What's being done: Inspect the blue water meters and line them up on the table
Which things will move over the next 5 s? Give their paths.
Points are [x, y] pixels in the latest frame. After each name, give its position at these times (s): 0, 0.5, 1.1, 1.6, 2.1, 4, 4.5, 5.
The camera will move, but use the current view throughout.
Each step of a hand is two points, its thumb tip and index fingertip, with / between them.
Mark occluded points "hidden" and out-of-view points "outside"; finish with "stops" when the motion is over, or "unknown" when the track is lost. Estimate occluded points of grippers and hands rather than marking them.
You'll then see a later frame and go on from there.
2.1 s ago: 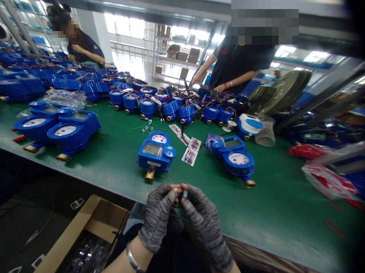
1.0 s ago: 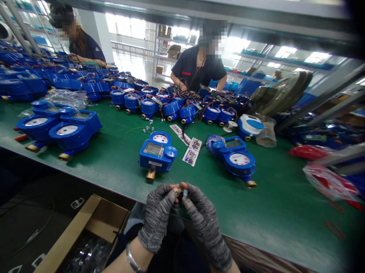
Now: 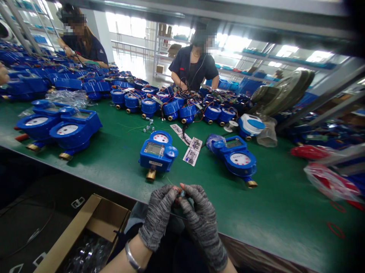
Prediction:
small seal with green wire: [182, 194] [182, 192] [180, 191] [179, 186] [179, 188] [169, 180] [171, 179] hidden
left hand: [178, 189]/[179, 190] [176, 186]/[180, 190] [182, 187]/[181, 191] [182, 186]/[178, 194] [181, 183]/[179, 190] [170, 174]/[165, 184] [174, 170]/[170, 180] [156, 169]/[143, 150]
right hand: [182, 196]/[181, 186] [182, 196]/[180, 185] [179, 190]/[173, 195] [181, 188]/[176, 193] [175, 193]/[172, 196] [170, 179]/[170, 185] [171, 174]/[173, 183] [178, 147]/[174, 141]

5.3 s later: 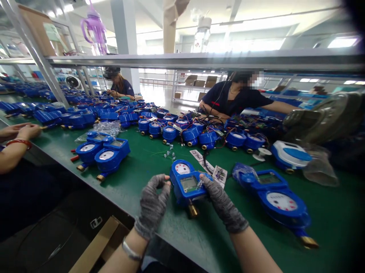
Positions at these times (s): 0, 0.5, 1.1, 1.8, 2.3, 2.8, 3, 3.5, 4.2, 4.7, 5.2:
blue water meter: [186, 184] [189, 183] [189, 183] [189, 183] [194, 184] [194, 187] [192, 186] stops
small seal with green wire: hidden hidden [166, 160] [207, 241] [247, 255] [253, 260] [250, 261] [235, 243] [230, 236] [228, 233] [209, 216]
left hand: [168, 181]/[169, 177] [175, 153]/[173, 149] [171, 150]/[171, 154] [188, 247]/[185, 222] [188, 196]/[192, 179] [188, 195]/[189, 181] [176, 191]/[175, 180] [171, 199]/[171, 194] [173, 202]/[174, 198] [173, 202]/[173, 197] [199, 212]/[198, 214]
right hand: [201, 173]/[196, 171] [230, 189]/[224, 181] [222, 194]/[220, 181] [209, 243]/[209, 231] [246, 255]/[251, 249] [242, 237]/[249, 245] [236, 231]/[243, 239] [226, 225]/[233, 234] [221, 222]/[229, 233] [220, 221]/[228, 230] [205, 211]/[209, 217]

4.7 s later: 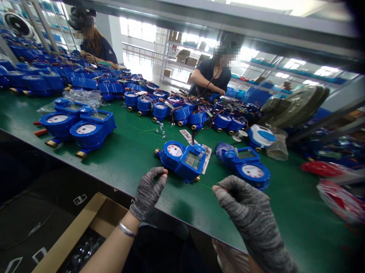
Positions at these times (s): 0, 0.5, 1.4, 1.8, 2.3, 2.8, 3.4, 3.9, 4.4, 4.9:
small seal with green wire: [218, 197] [200, 185] [204, 204] [200, 207] [200, 208] [199, 209] [199, 209] [199, 209] [196, 209] [194, 207]
left hand: [166, 175]/[166, 171] [191, 182]/[188, 184] [188, 200]/[185, 197] [189, 201]/[184, 197] [189, 201]/[185, 198] [190, 201]/[187, 198] [187, 200]/[184, 198] [189, 202]/[185, 198] [190, 201]/[185, 201] [201, 213]/[198, 208]
right hand: [214, 188]/[219, 195] [197, 181]/[199, 186] [202, 207]/[200, 198] [199, 211]/[197, 201] [199, 211]/[197, 201] [198, 211]/[196, 202] [197, 211]/[196, 202] [197, 212]/[195, 201] [195, 213]/[195, 205] [196, 214]/[190, 203]

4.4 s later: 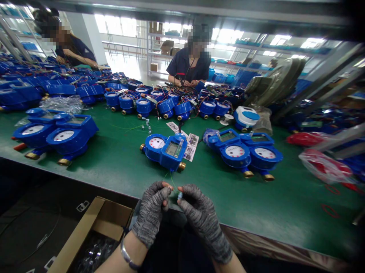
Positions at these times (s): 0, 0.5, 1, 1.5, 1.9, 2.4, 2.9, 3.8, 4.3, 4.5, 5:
small seal with green wire: [180, 195] [177, 193] [176, 188] [174, 181] [175, 178] [175, 179] [170, 180] [169, 175] stops
left hand: [172, 188]/[169, 189] [182, 197]/[180, 193] [178, 187]/[178, 195] [176, 182]/[173, 191] [176, 179]/[173, 189] [176, 178]/[171, 188] [171, 179]/[165, 190] [172, 175]/[167, 183] [171, 172]/[166, 182] [171, 171]/[166, 181] [161, 173]/[159, 170]
right hand: [180, 199]/[179, 191] [179, 199]/[174, 190] [177, 187]/[172, 201] [172, 184]/[171, 181] [176, 184]/[172, 185] [176, 183]/[173, 187] [171, 188]/[167, 191] [172, 176]/[170, 182] [172, 175]/[168, 179] [167, 177]/[168, 182] unknown

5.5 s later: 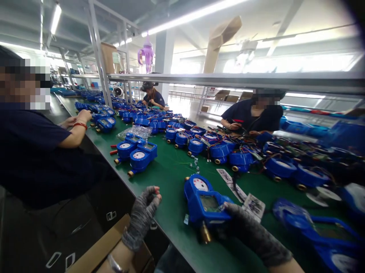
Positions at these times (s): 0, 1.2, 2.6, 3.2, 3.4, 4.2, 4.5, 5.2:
blue water meter: [205, 203] [153, 153] [163, 159] stops
blue water meter: [143, 156] hidden [192, 203] [188, 206] [188, 206] [190, 204] [187, 207] [189, 200]
small seal with green wire: [186, 219] hidden [148, 158] stops
right hand: [221, 202]/[213, 204] [159, 148]/[160, 150] [199, 166]/[200, 165] outside outside outside outside [230, 271]/outside

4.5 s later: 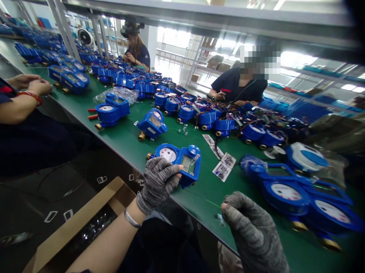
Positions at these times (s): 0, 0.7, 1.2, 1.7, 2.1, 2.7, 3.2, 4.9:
small seal with green wire: [220, 219] [217, 213] [214, 208] [193, 191] [200, 181] [211, 192] [221, 203] [208, 201]
left hand: [179, 174]/[182, 168] [157, 176]/[158, 170] [169, 182]/[170, 180] [188, 188]/[183, 189] [187, 175]/[182, 171] [193, 212]/[195, 216] [203, 202]/[199, 199] [203, 193]/[198, 192]
right hand: [223, 206]/[226, 208] [215, 202]/[219, 206] [207, 193]/[212, 200] [191, 185]/[195, 194] [200, 176]/[203, 184] [205, 197]/[206, 189] [221, 205]/[217, 197] [207, 205]/[208, 199]

